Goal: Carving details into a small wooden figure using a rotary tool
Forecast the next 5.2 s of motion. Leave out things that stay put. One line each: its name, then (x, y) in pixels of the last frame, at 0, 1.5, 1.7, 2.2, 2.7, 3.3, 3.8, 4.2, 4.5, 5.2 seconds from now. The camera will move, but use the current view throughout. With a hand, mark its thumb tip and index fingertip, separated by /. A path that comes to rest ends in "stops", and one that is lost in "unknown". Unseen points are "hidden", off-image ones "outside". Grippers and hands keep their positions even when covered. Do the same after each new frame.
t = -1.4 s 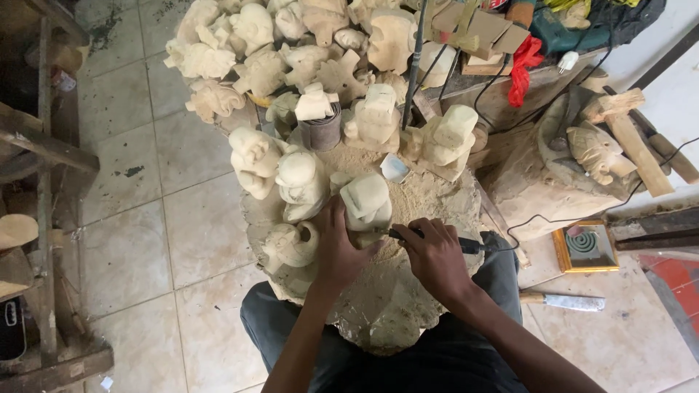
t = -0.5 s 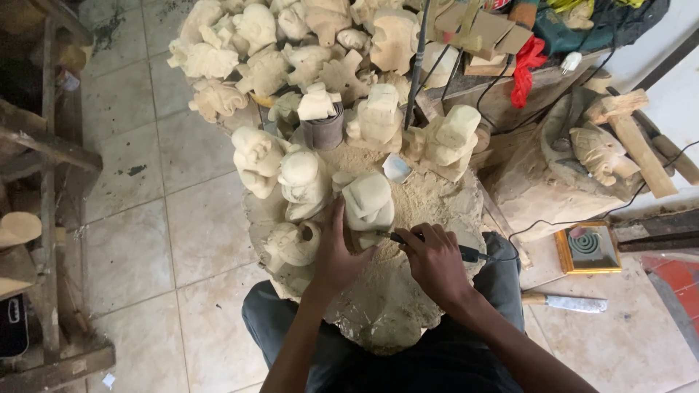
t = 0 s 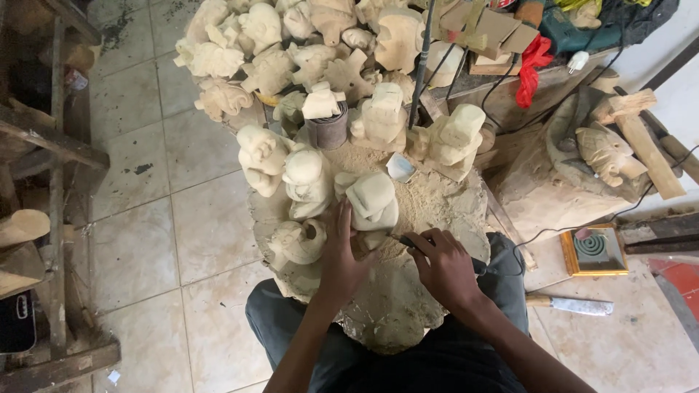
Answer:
dark corded rotary tool: (442, 254) (433, 264) (432, 267) (426, 270) (425, 267) (425, 266) (428, 266) (426, 272) (435, 257) (438, 246)
right hand: (410, 247)/(407, 235) (401, 251)/(402, 241) (399, 256)/(398, 246) (394, 258)/(394, 249) (394, 257)/(391, 247) (394, 253)/(392, 243) (397, 254)/(392, 241) (397, 259)/(393, 245) (400, 250)/(399, 241) (404, 241)/(400, 232)

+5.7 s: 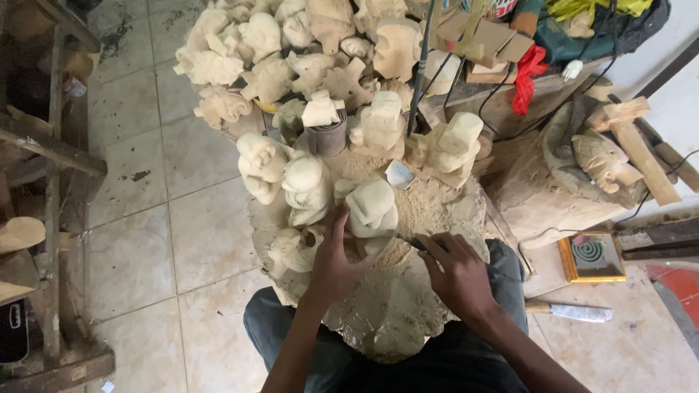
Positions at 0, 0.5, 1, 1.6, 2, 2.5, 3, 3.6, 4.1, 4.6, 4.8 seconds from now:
dark corded rotary tool: (450, 255) (470, 256) (473, 259) (470, 262) (460, 266) (450, 266) (441, 265) (433, 262) (422, 257) stops
left hand: (376, 257)/(348, 206) (373, 240)/(346, 184) (350, 222)/(403, 185) (389, 227)/(376, 182) (395, 210)/(359, 179) (403, 219)/(371, 179) (384, 228)/(388, 183) (377, 223)/(391, 168) (365, 224)/(367, 175) stops
right hand: (419, 252)/(418, 240) (439, 244)/(439, 232) (443, 246)/(444, 230) (443, 248)/(443, 232) (431, 251)/(430, 236) (421, 254)/(418, 238) (411, 255)/(407, 240) (400, 255)/(395, 241) (390, 250)/(386, 238) stops

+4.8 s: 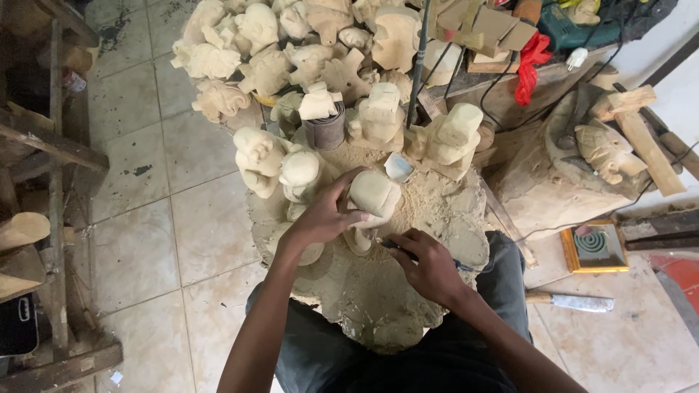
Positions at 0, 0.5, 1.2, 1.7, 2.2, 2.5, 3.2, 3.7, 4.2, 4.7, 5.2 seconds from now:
pale wooden figure with blocky head: (372, 202) (365, 201) (363, 205) (362, 205) (359, 205) (358, 204) (355, 203) (355, 202) (360, 203) stops
dark corded rotary tool: (424, 254) (417, 253) (428, 243) (427, 243) (427, 247) (426, 249) (426, 251) (426, 253) (427, 246) stops
left hand: (368, 215)/(367, 169) (362, 221)/(352, 171) (356, 224)/(341, 186) (355, 228)/(336, 189) (352, 226)/(333, 189) (352, 223)/(331, 186) (349, 225)/(326, 188) (350, 224)/(326, 189) (352, 224)/(330, 186) (359, 222)/(341, 182) (357, 222)/(340, 182)

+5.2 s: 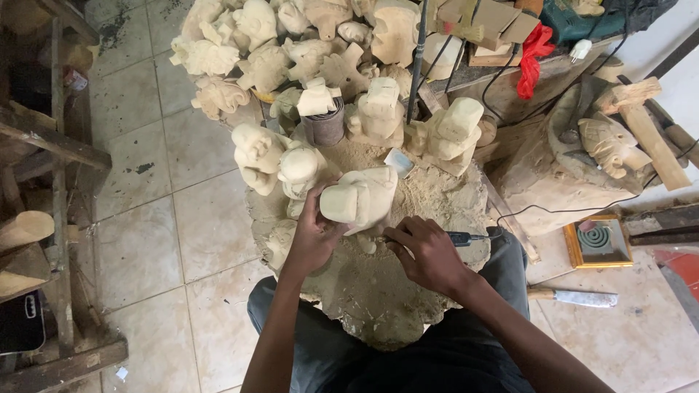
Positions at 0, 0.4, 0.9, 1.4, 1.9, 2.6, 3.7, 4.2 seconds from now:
pale wooden figure with blocky head: (360, 201) (361, 201) (362, 202) (362, 202) (362, 200) (364, 199) (379, 197) (380, 195)
dark corded rotary tool: (426, 238) (427, 241) (429, 240) (430, 239) (433, 244) (436, 245) (446, 235) (444, 235)
left hand: (355, 218)/(337, 179) (354, 220)/(336, 183) (355, 220)/(338, 181) (357, 221)/(340, 182) (357, 219)/(339, 182) (357, 218)/(339, 177) (383, 202)/(364, 161) (385, 200)/(364, 158)
right hand: (389, 242)/(383, 234) (390, 245)/(383, 235) (392, 244)/(384, 236) (392, 244)/(384, 237) (389, 249)/(385, 244) (395, 249)/(393, 240) (405, 232)/(404, 227) (401, 231)/(399, 227)

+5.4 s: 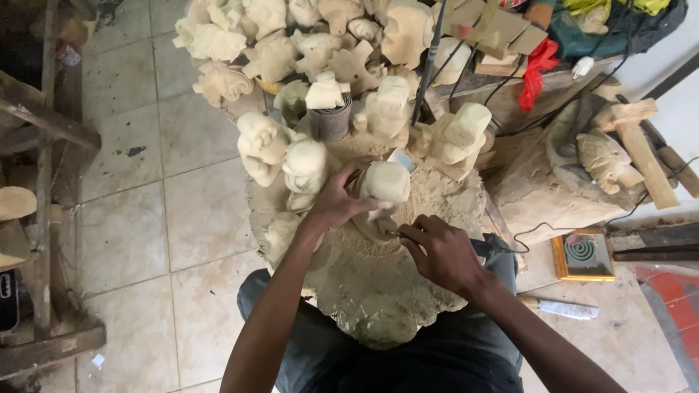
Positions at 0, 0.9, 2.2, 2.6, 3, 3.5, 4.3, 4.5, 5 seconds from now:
dark corded rotary tool: (443, 242) (441, 243) (442, 261) (443, 263) (443, 263) (440, 256) stops

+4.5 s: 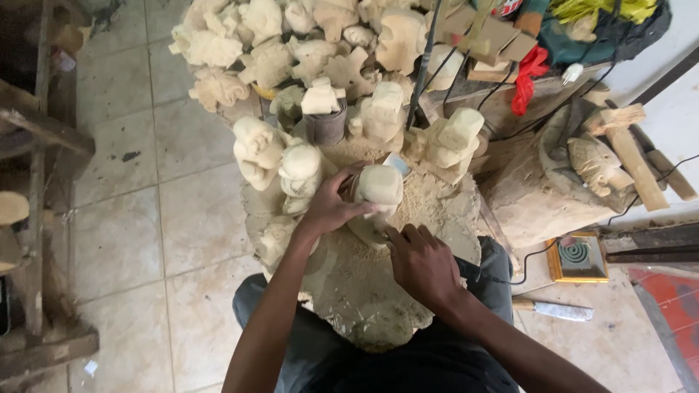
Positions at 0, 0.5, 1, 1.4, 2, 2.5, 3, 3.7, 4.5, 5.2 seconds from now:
dark corded rotary tool: (431, 254) (431, 255) (433, 254) (433, 255) (432, 252) (433, 249) (432, 253) (434, 265) (436, 263) (435, 271)
right hand: (392, 244)/(388, 231) (392, 246)/(389, 232) (392, 244)/(392, 236) (393, 245)/(392, 232) (392, 244)/(389, 232) (395, 238)/(394, 228) (391, 239)/(391, 230) (395, 246)/(395, 241) (398, 244)/(400, 237) (401, 254)/(400, 247)

